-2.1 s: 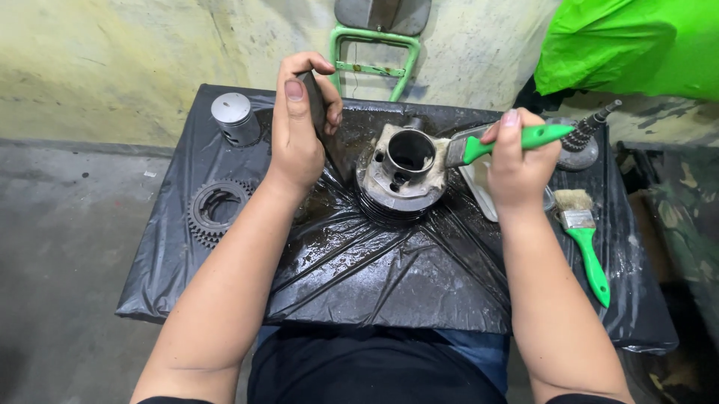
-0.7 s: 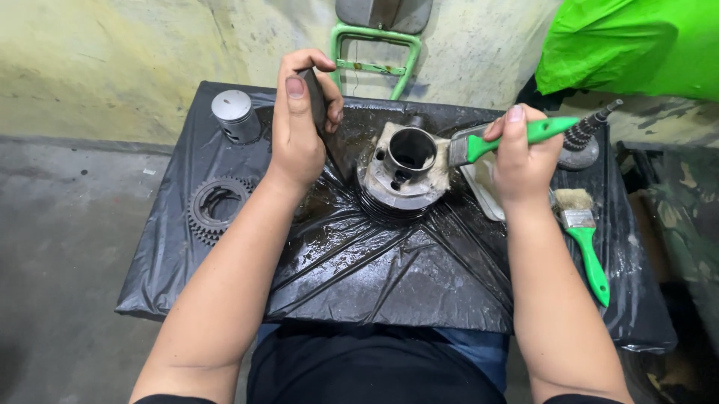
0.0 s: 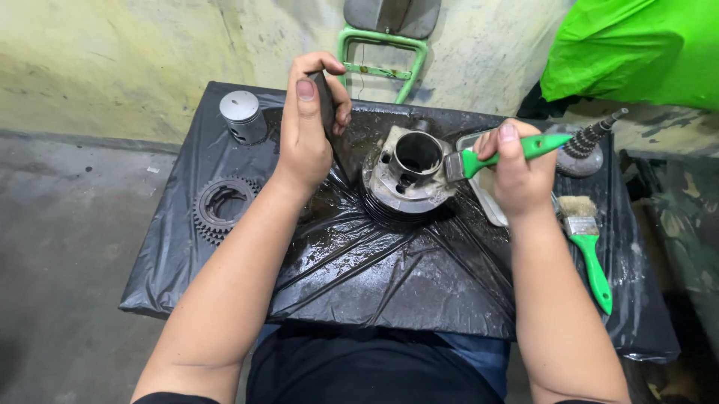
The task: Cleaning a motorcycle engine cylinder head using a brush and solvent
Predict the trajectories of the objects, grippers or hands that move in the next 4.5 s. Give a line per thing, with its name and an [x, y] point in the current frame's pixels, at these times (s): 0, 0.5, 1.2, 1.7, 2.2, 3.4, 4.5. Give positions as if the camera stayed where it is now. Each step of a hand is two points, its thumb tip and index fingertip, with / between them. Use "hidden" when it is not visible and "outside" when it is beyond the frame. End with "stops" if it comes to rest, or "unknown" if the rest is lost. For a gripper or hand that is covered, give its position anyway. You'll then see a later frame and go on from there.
green-handled paintbrush: [498, 156] [501, 153] [504, 137] [515, 138] [518, 137] [516, 142] [503, 154]
right hand: [502, 128]/[485, 157] [506, 128]/[491, 158] [518, 110]/[497, 135] [538, 106]/[513, 133] [542, 101]/[516, 131] [536, 104]/[517, 136] [517, 121]/[492, 154]

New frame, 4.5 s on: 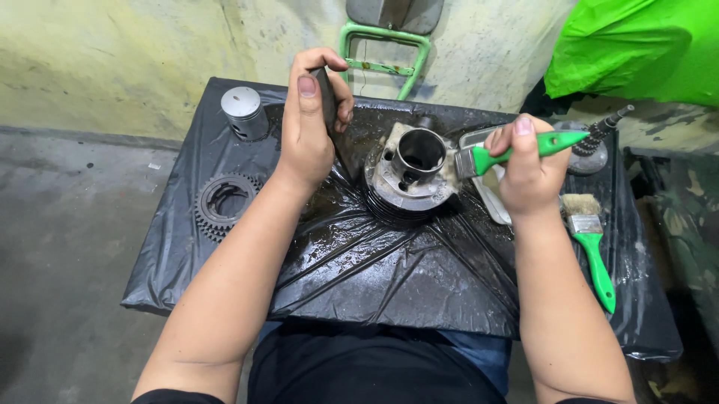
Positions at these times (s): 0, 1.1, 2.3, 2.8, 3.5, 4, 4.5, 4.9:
green-handled paintbrush: [508, 153] [511, 163] [516, 153] [511, 156] [515, 153] [517, 154] [501, 169] [508, 162]
dark wooden wire brush: [331, 123] [329, 124] [330, 124] [331, 125] [347, 132] [356, 137] [347, 126] [354, 136]
left hand: [308, 80]/[340, 71] [306, 79]/[338, 69] [310, 80]/[342, 71] [312, 81]/[344, 72] [336, 99]/[368, 87] [401, 122]/[387, 67] [376, 91]/[390, 101] [396, 109]/[401, 110]
right hand: [522, 119]/[496, 153] [513, 140]/[499, 160] [531, 128]/[518, 140] [532, 120]/[513, 151] [534, 119]/[506, 149] [537, 120]/[506, 151] [515, 137]/[490, 165] [523, 128]/[497, 156]

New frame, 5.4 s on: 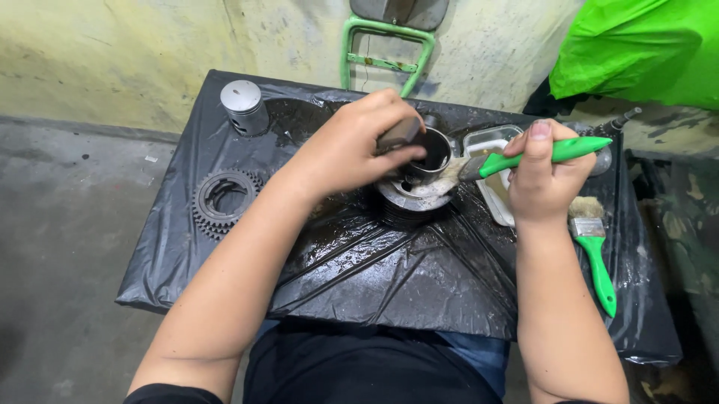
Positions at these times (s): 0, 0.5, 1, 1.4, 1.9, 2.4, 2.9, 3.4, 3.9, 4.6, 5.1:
green-handled paintbrush: [519, 158] [520, 158] [528, 157] [552, 150] [545, 154] [538, 155] [525, 166] [523, 158] [524, 150] [536, 151] [553, 145]
dark wooden wire brush: [365, 151] [367, 152] [366, 163] [374, 175] [376, 147] [385, 145] [361, 154] [355, 160] [353, 158] [360, 135] [362, 155]
left hand: [423, 154]/[418, 129] [419, 182]/[423, 153] [432, 184]/[410, 164] [428, 183]/[421, 161] [425, 184]/[435, 164] [429, 185]/[455, 134] [444, 181]/[436, 131] [451, 179]/[428, 135] [449, 185]/[423, 136] [436, 185]/[425, 136] [454, 164]/[420, 125]
right hand: [540, 124]/[508, 153] [542, 125]/[510, 153] [549, 123]/[520, 151] [584, 117]/[556, 145] [569, 116]/[540, 149] [565, 116]/[535, 150] [540, 145]/[520, 162] [536, 127]/[513, 152] [539, 118]/[514, 144] [569, 118]/[547, 140] [598, 111]/[552, 139]

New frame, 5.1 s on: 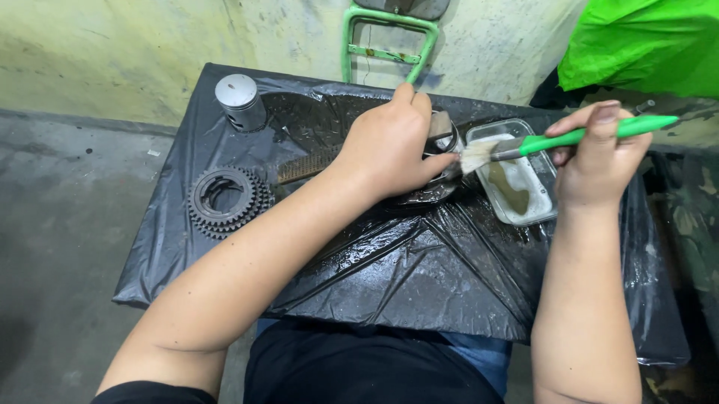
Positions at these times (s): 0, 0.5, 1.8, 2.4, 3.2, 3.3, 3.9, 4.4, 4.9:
green-handled paintbrush: [562, 139] [533, 149] [442, 190] [454, 185] [506, 157] [494, 165] [498, 166] [496, 160] [464, 172]
dark wooden wire brush: [362, 150] [373, 126] [343, 138] stops
left hand: [457, 159]/[421, 119] [467, 67]/[430, 97] [359, 106]/[357, 125] stops
right hand: [611, 103]/[560, 133] [555, 115]/[524, 143] [432, 168]/[434, 184] [450, 156]/[459, 187] [521, 118]/[510, 157] [505, 128]/[513, 178] [509, 130]/[506, 171] [506, 126]/[523, 170] [475, 135]/[465, 162]

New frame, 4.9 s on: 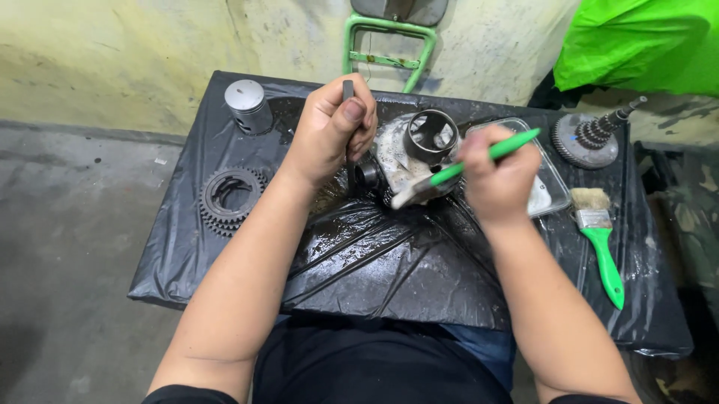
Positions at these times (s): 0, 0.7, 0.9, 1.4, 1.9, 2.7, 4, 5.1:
green-handled paintbrush: [463, 168] [471, 172] [491, 164] [435, 181] [422, 186] [416, 186] [414, 177] [417, 188]
right hand: [472, 133]/[464, 160] [497, 135]/[476, 161] [538, 144]/[504, 153] [429, 173]/[430, 177] [417, 178]/[426, 193] [415, 179]/[425, 198] [413, 168]/[412, 179] [417, 172]/[421, 191]

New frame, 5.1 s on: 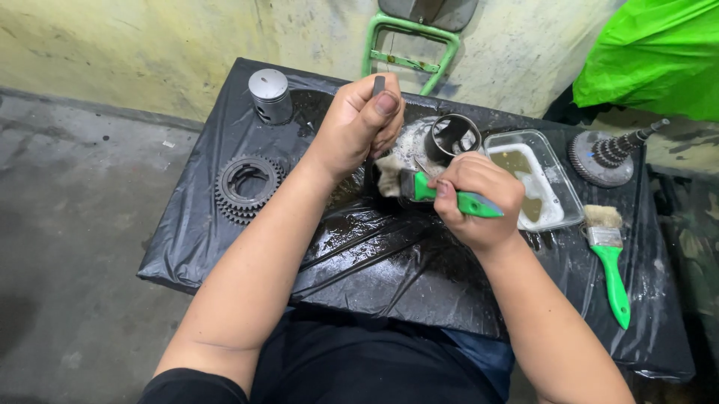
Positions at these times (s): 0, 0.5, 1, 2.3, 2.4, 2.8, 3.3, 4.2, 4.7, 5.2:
green-handled paintbrush: [438, 192] [443, 202] [438, 200] [421, 204] [430, 200] [427, 197] [441, 188] [435, 183] [445, 189] [453, 177]
dark wooden wire brush: [372, 135] [372, 133] [371, 134] [370, 134] [369, 134] [374, 134] [373, 134] [369, 135] [371, 135] [353, 126]
left hand: [395, 96]/[383, 122] [393, 90]/[387, 122] [393, 90]/[386, 123] [391, 90]/[382, 122] [390, 89]/[382, 123] [394, 97]/[385, 122] [392, 95]/[382, 122] [389, 92]/[381, 125] [394, 95]/[381, 123] [352, 68]/[358, 108]
right hand: [441, 175]/[441, 195] [438, 187]/[443, 204] [434, 185]/[435, 201] [402, 198]/[412, 204] [420, 193]/[429, 201] [416, 182]/[428, 199] [446, 174]/[442, 192] [437, 178]/[431, 185] [458, 172]/[442, 187] [463, 163]/[446, 176]

